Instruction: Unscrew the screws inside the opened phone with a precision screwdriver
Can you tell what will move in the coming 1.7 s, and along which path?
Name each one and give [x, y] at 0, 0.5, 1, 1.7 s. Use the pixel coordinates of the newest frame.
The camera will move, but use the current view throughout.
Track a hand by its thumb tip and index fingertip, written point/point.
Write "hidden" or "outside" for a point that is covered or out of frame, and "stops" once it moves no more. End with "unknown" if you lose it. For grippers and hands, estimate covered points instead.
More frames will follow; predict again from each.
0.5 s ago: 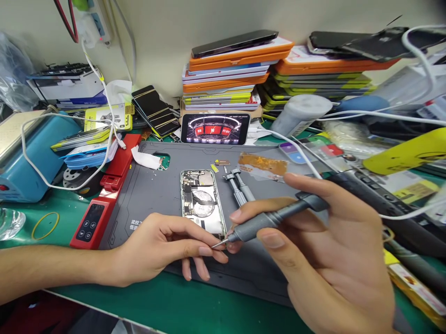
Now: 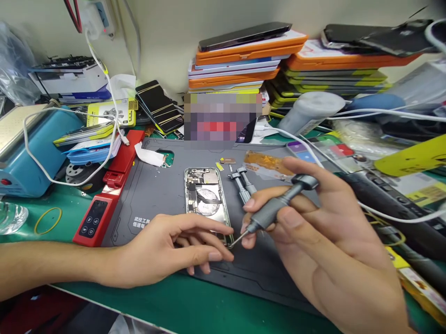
grey precision screwdriver: [273, 209] [258, 239] [253, 233] [242, 240]
left hand: [220, 254]/[231, 242] [224, 325]/[212, 322] [224, 327]/[215, 324] [225, 330]/[214, 324]
right hand: [284, 204]/[286, 162] [242, 242]/[247, 213] [245, 241]/[246, 208] [251, 244]/[234, 221]

